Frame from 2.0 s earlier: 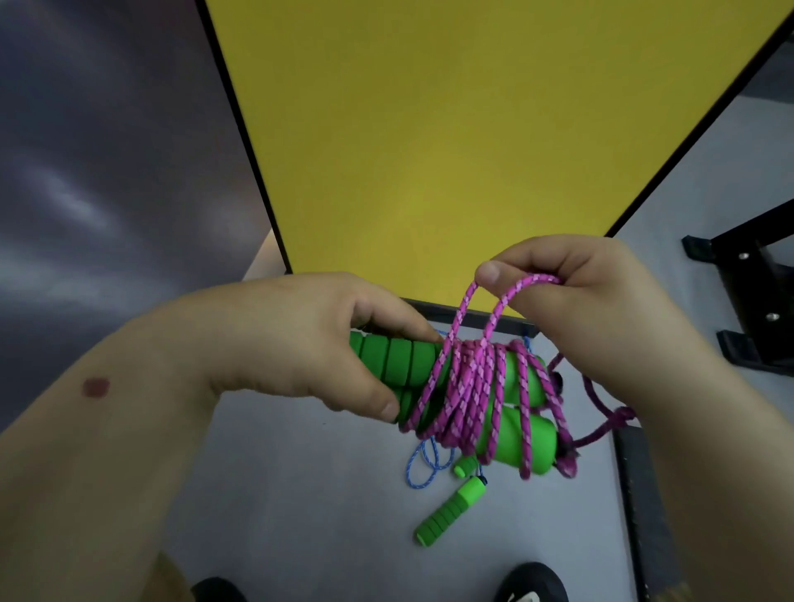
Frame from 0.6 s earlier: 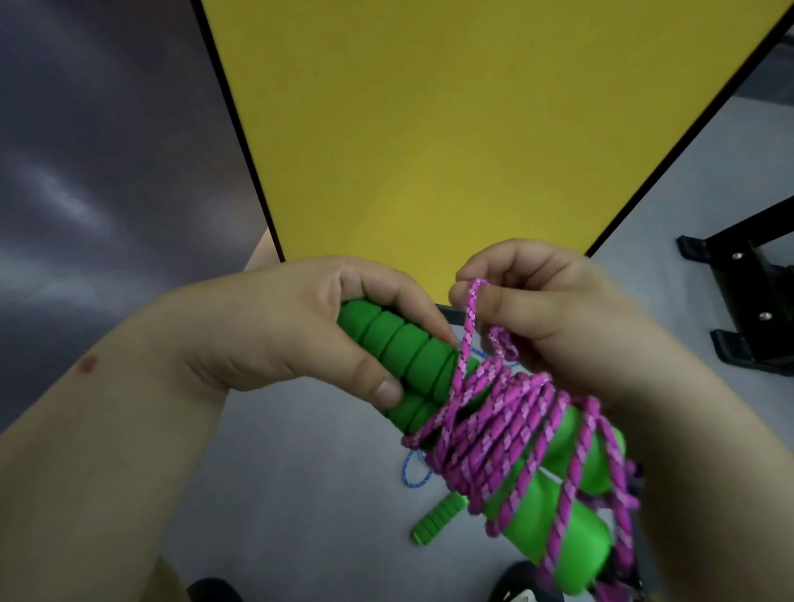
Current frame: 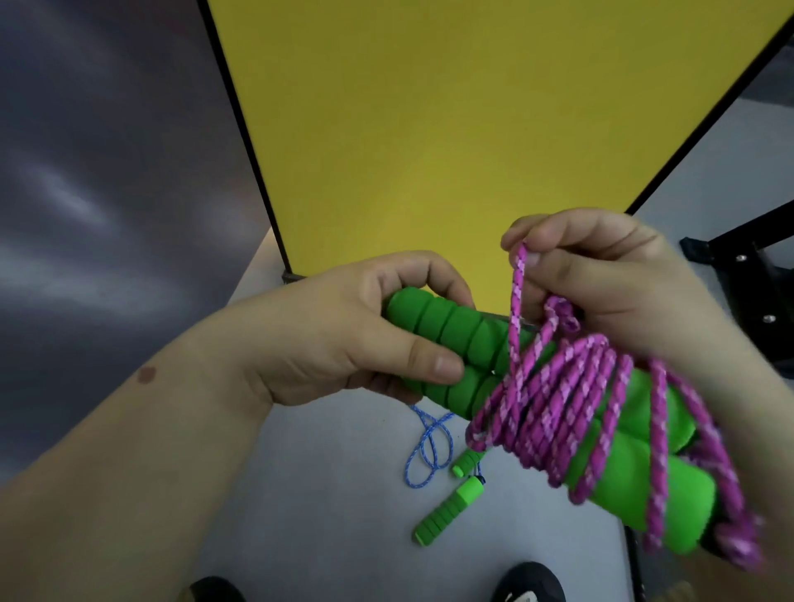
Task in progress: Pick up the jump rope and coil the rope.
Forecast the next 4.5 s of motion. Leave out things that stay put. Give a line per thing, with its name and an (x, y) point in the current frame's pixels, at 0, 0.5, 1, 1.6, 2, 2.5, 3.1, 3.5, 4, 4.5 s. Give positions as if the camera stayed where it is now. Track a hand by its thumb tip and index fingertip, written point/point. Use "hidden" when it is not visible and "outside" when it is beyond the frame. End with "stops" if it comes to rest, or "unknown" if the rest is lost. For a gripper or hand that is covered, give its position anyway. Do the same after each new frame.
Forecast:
magenta jump rope with green handles: (552, 407) (437, 247) (446, 259) (547, 343) (478, 196) (464, 199) (415, 179) (427, 165) (435, 194) (462, 251)
left hand: (451, 384)/(467, 320) (393, 238)/(373, 246) (415, 271)/(384, 256) (435, 352)/(456, 282) (425, 239)/(421, 241) (429, 258)/(447, 264) (419, 237)/(433, 241) (443, 266)/(417, 229) (433, 279)/(412, 244) (450, 305)/(433, 231)
right hand: (533, 269)/(540, 259) (487, 321)/(479, 341) (498, 390)/(484, 423) (477, 290)/(455, 283) (448, 285)/(427, 295) (427, 300)/(434, 313) (454, 278)/(462, 287) (456, 281)/(455, 291) (459, 285)/(468, 288) (475, 256)/(502, 211)

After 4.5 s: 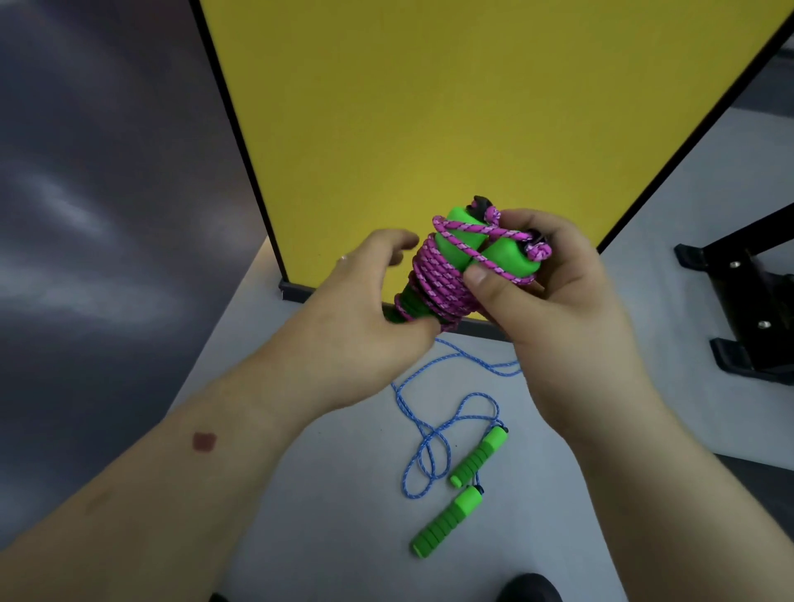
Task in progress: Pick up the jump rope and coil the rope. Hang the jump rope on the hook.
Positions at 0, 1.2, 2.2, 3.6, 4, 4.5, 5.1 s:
magenta jump rope with green handles: (457, 264) (416, 354) (424, 268) hidden hidden hidden hidden
left hand: (445, 318)/(427, 244) (422, 311)/(424, 328) (417, 214)/(425, 233) unknown
right hand: (469, 269)/(495, 224) (446, 313)/(419, 316) (448, 224)/(430, 229) unknown

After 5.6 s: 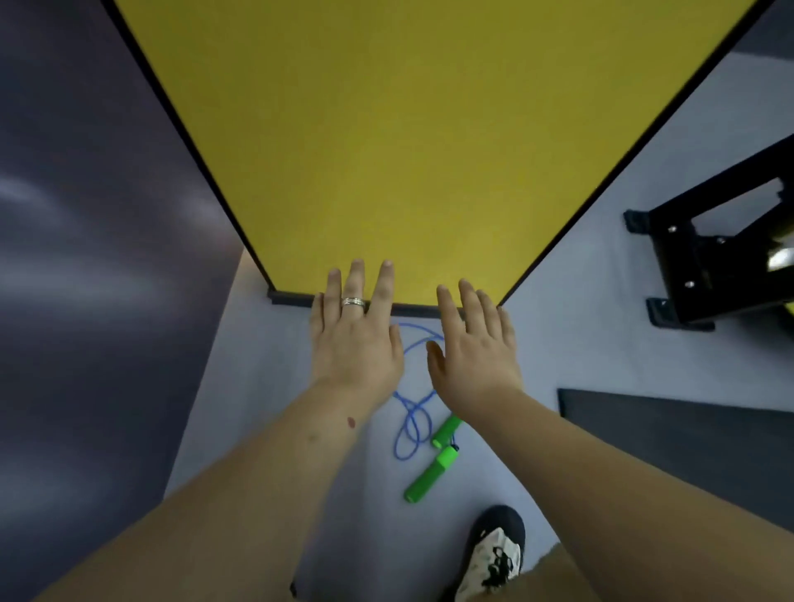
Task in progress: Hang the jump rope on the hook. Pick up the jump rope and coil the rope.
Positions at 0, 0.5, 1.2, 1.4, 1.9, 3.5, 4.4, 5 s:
blue jump rope with green handles: (435, 451) (435, 451) (433, 427) (424, 409) (395, 405) (393, 449) (405, 514) (384, 452)
left hand: (393, 324)/(382, 259) (406, 432)/(403, 391) (422, 479)/(426, 463) (409, 451)/(411, 444) (410, 377)/(394, 379) (417, 407)/(422, 391) (394, 496)/(419, 478) (382, 406)/(370, 374)
right hand: (431, 338)/(448, 284) (444, 435)/(442, 402) (427, 434)/(425, 421) (419, 407)/(415, 398) (395, 417)/(399, 393) (416, 370)/(422, 400) (424, 410)/(429, 419) (418, 385)/(410, 398)

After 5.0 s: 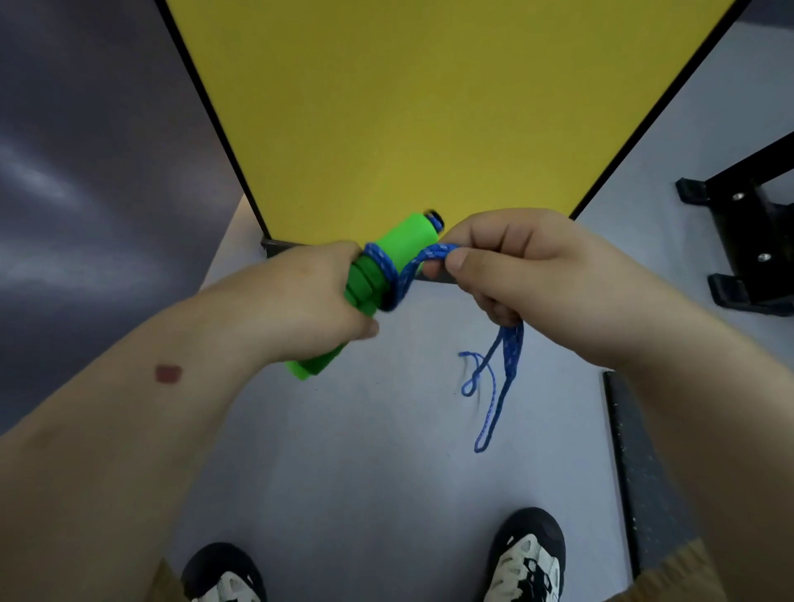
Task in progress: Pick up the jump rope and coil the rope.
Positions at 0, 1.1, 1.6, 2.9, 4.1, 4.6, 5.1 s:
blue jump rope with green handles: (378, 279) (388, 237) (422, 311) (426, 305) (448, 324) (459, 148) (431, 262)
left hand: (385, 322)/(370, 280) (425, 274)/(379, 230) (400, 348)/(431, 298) (387, 313)/(422, 260) (382, 300)/(432, 257) (415, 199)/(370, 146) (391, 246)/(418, 193)
right hand: (443, 256)/(430, 280) (465, 250)/(443, 259) (437, 263)/(455, 266) (450, 240)/(463, 239) (452, 237)/(466, 241) (433, 232)/(422, 282) (440, 251)/(437, 269)

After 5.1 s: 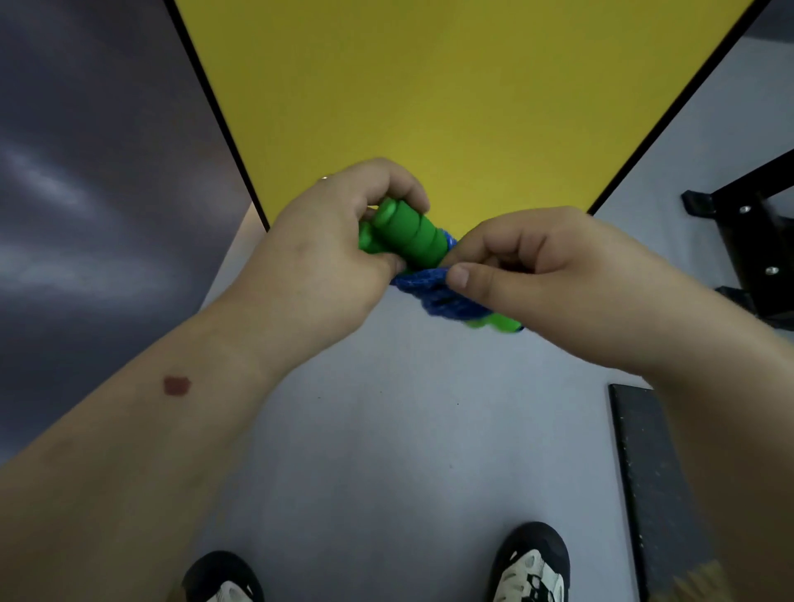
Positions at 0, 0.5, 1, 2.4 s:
blue jump rope with green handles: (437, 276) (448, 326) (447, 341) (418, 307)
left hand: (398, 259)/(424, 209) (438, 286)/(427, 268) (439, 315)/(453, 212) (435, 267)/(439, 220)
right hand: (446, 265)/(442, 283) (459, 231)/(465, 205) (461, 264)/(480, 222) (474, 256)/(468, 227)

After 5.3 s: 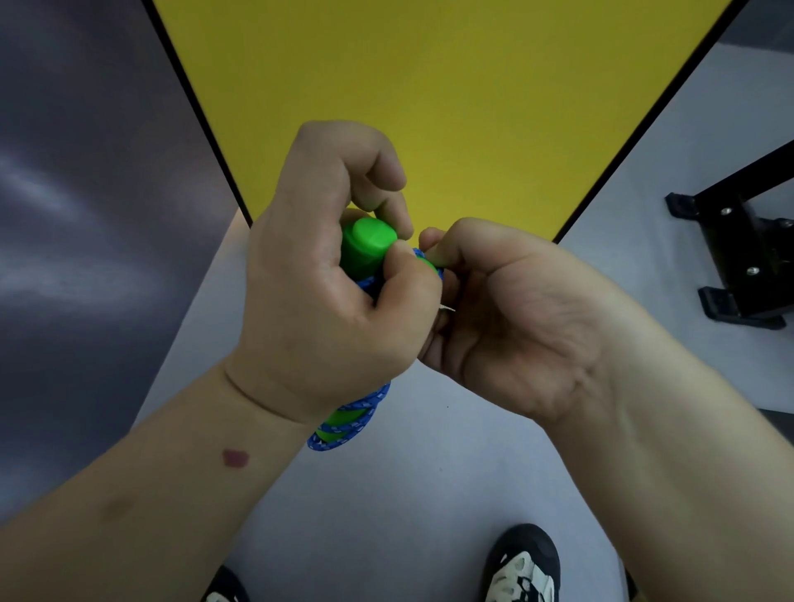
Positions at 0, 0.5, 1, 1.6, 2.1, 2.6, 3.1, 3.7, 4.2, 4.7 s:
blue jump rope with green handles: (366, 348) (377, 336) (367, 199) (402, 249) (385, 253) (384, 264) (390, 269) (389, 286) (382, 305) (420, 248)
right hand: (417, 260)/(420, 247) (410, 235)/(398, 232) (451, 250)/(420, 184) (448, 197)/(431, 177) (433, 203)/(439, 217) (439, 226)/(466, 184) (456, 208)/(461, 184) (419, 220)/(408, 192) (424, 210)/(385, 208) (462, 182)/(444, 166)

